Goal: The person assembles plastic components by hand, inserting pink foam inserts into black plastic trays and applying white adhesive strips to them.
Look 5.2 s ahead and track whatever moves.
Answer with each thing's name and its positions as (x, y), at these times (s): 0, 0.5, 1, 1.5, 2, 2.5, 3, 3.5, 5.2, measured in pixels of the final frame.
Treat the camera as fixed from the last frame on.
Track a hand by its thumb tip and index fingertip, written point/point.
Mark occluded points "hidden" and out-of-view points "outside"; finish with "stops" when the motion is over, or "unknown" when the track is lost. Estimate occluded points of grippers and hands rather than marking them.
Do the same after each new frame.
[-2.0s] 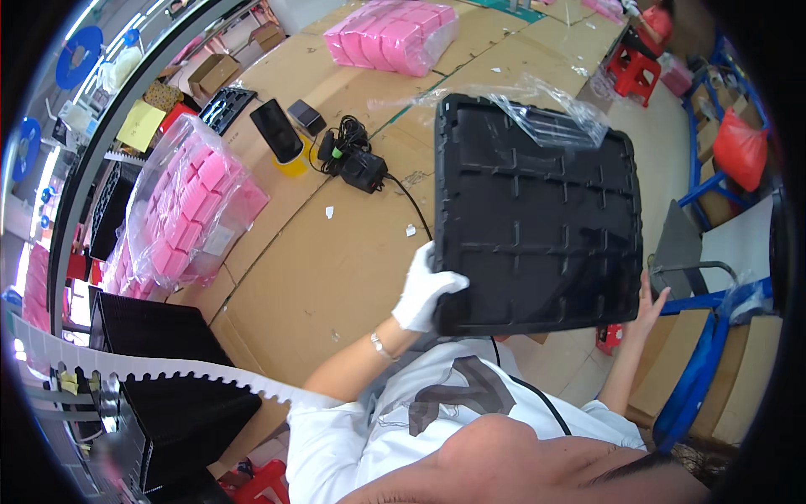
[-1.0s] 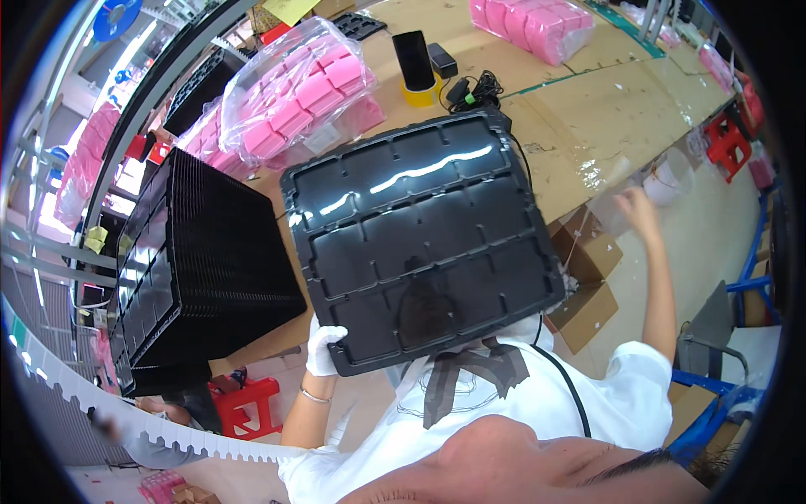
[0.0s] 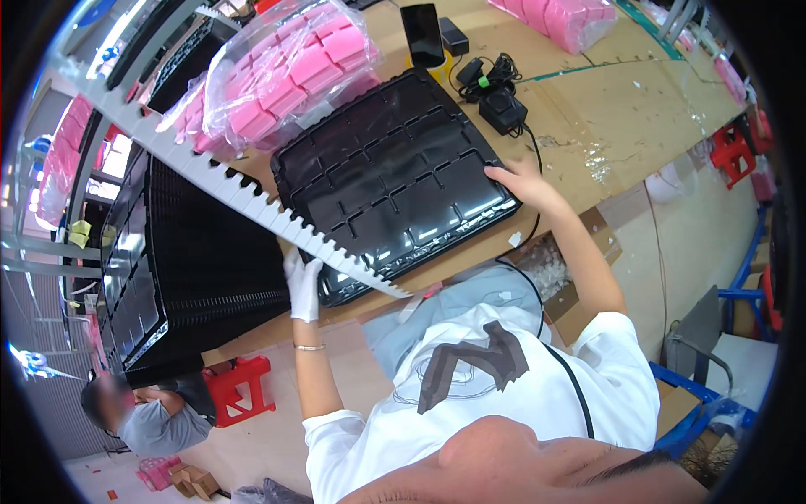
clear plastic wrap: hidden hidden hidden (584, 254) (577, 244) (627, 255) (586, 274) hidden hidden
long white adhesive tab strip: (233, 192) (355, 171) (307, 203) (302, 227) (315, 237) (315, 237) (315, 237) (315, 237) (232, 277)
left hand: (314, 257)/(308, 246) (391, 284)/(388, 272) (398, 304)/(395, 302) (355, 284)/(356, 290) (387, 317)/(370, 316) (423, 321)/(410, 305) (425, 322)/(415, 304) (360, 327)/(349, 329) (315, 326)/(316, 321)
right hand: (491, 172)/(493, 160) (452, 279)/(438, 252) (521, 280)/(506, 281) (603, 253)/(602, 256) (556, 269)/(556, 269) (633, 266)/(632, 266) (610, 259)/(608, 253) (555, 278)/(559, 285) (356, 311)/(352, 305)

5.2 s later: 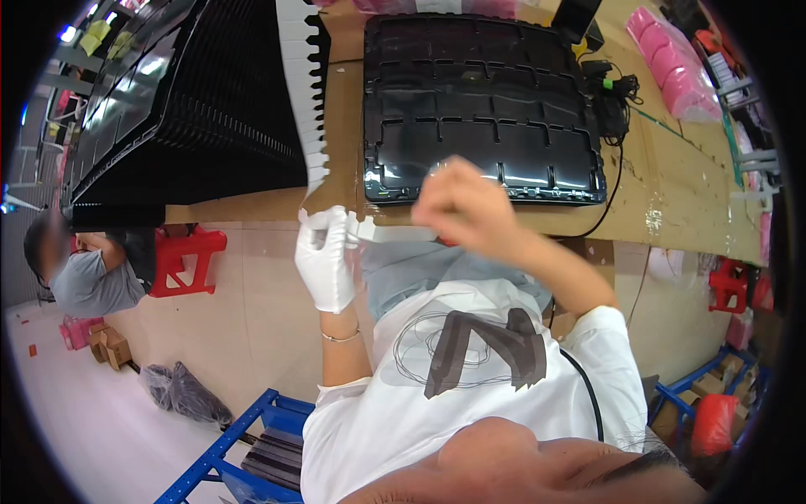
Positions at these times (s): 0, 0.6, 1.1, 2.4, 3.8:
long white adhesive tab strip: (302, 94) (325, 92) (288, 90) (367, 16) (366, 11)
left hand: (346, 216)/(347, 212) (361, 195)/(358, 187) (367, 182)/(366, 177) (369, 156)/(367, 154) (380, 155)/(376, 149)
right hand: (422, 219)/(423, 210) (401, 161)/(407, 153) (410, 172)/(414, 168) (394, 35)/(399, 30) (394, 32)/(402, 28)

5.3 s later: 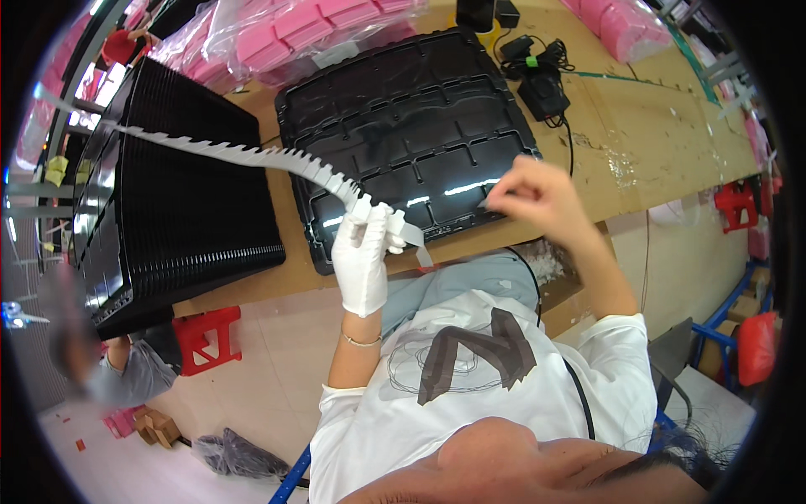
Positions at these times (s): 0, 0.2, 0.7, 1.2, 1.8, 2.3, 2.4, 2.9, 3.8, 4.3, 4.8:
long white adhesive tab strip: (271, 159) (284, 150) (292, 135) (291, 146) (276, 131) (279, 132) (275, 121) (263, 141) (249, 123) stops
small white adhesive tab: (485, 204) (513, 178) stops
left hand: (378, 213)/(380, 203) (392, 211)/(391, 198) (405, 212)/(400, 197) (407, 211)/(403, 200) (387, 193)/(390, 185) (383, 195)/(384, 189) (384, 193)/(385, 189) (385, 196)/(386, 190) (304, 263)/(298, 251) (363, 64)/(346, 35) (351, 26)/(324, 4)
right hand: (495, 207)/(497, 201) (520, 178)/(524, 170) (516, 171)/(525, 166) (521, 185)/(527, 183) (450, 203)/(451, 199) (456, 45)/(460, 40) (456, 45)/(460, 40) (456, 47)/(463, 43) (577, 268)/(578, 263) (354, 4)/outside outside

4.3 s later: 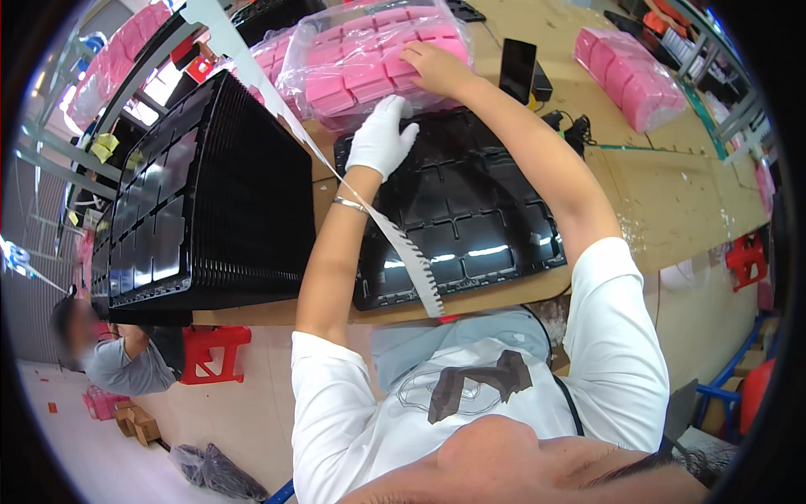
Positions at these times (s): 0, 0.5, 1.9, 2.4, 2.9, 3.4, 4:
pink foam insert sheet: hidden (365, 63) (442, 190) (445, 198) stops
left hand: (413, 130)/(401, 101) (405, 93)/(384, 68) (378, 267)/(361, 259) (370, 247)/(331, 221) (403, 175)/(377, 148) (386, 189)/(365, 183) (395, 306)/(388, 282)
right hand: (409, 72)/(405, 61) (399, 27)/(398, 21) (529, 220)/(539, 202) (539, 198)/(553, 178) (480, 150)/(481, 125) (519, 150)/(518, 144) (545, 269)/(542, 249)

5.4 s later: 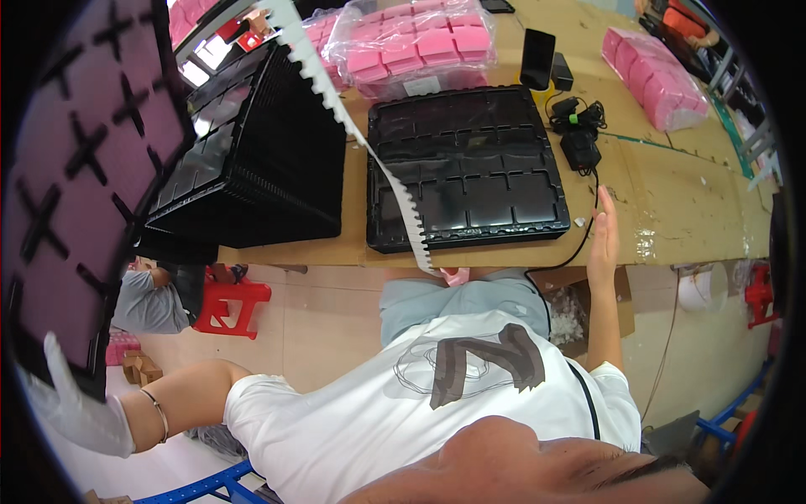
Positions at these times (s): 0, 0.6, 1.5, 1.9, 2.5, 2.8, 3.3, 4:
long white adhesive tab strip: (365, 145) (365, 145) (298, 166) (393, 164) (376, 164) (419, 200) (434, 192) (451, 187)
right hand: (596, 214)/(594, 186) (577, 217)/(564, 196) (412, 253)/(414, 249) (403, 250)/(406, 242) (390, 217)/(395, 212) (391, 214)/(394, 208) (394, 218)/(397, 215) (393, 214)/(391, 208)

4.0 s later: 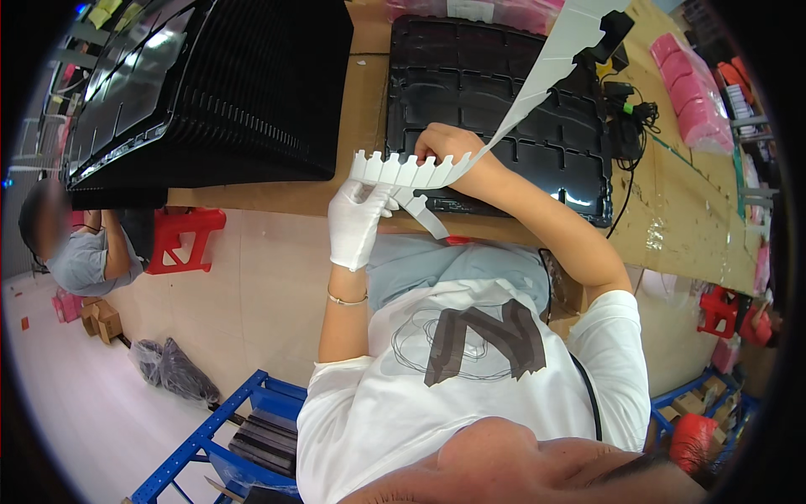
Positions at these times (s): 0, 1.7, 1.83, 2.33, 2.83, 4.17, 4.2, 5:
long white adhesive tab strip: (491, 141) (504, 204) (502, 203) (514, 196) (580, 205) (465, 44) (458, 54) (393, 29)
left hand: (388, 182)/(388, 176) (404, 172)/(405, 157) (404, 171)/(405, 157) (404, 168)/(401, 152) (465, 174)/(456, 160) (513, 188)/(508, 180) (518, 193)/(512, 182) (505, 164)/(503, 170)
right hand: (424, 165)/(423, 157) (422, 32)/(429, 28) (421, 32)/(429, 29) (461, 41)/(454, 46) (501, 194)/(503, 182) (599, 209)/(600, 207) (601, 208)/(599, 205) (589, 76)/(590, 74)

